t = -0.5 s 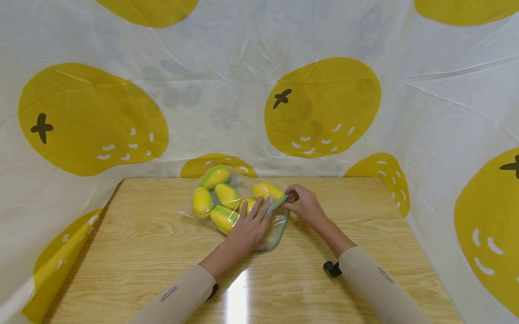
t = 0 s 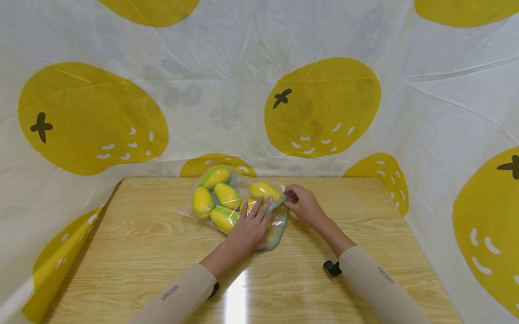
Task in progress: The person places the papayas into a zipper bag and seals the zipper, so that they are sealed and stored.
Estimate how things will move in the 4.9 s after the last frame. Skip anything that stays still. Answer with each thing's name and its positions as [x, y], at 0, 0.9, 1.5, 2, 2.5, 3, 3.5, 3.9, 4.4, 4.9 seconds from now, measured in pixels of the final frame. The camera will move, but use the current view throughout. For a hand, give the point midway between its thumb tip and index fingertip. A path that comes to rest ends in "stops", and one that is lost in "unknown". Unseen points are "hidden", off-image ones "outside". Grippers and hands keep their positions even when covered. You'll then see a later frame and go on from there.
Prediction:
left hand: [276, 231] [283, 235] [280, 224] [279, 203] [280, 183] [287, 178] [290, 180] [289, 179] [287, 175] [283, 173]
right hand: [289, 200] [295, 190] [298, 187] [298, 193] [297, 193] [295, 191] [293, 188] [293, 186] [293, 192] [292, 204]

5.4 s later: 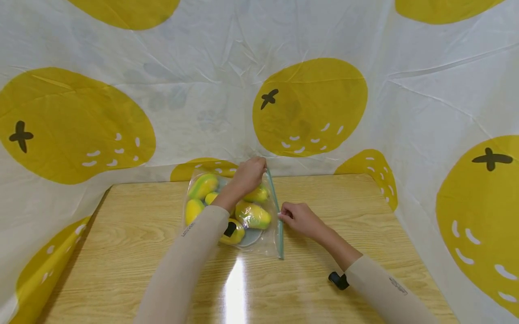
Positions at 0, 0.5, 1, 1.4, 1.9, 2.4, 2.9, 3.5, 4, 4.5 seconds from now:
clear zipper bag with papayas: [233, 210] [235, 213] [235, 212] [236, 214] [236, 215] [237, 216] [235, 215] [244, 215] [256, 210] [264, 203]
yellow-green papaya: [257, 193] [257, 193] [257, 193] [257, 193] [257, 193] [257, 193] [252, 196] [259, 195] [271, 191] [278, 184]
left hand: [270, 170] [272, 168] [271, 167] [274, 174] [269, 171] [239, 178] [206, 200] [214, 207] unknown
right hand: [285, 218] [293, 239] [297, 252] [297, 253] [293, 209] [271, 205] [266, 211] [274, 211] [287, 206] [296, 198]

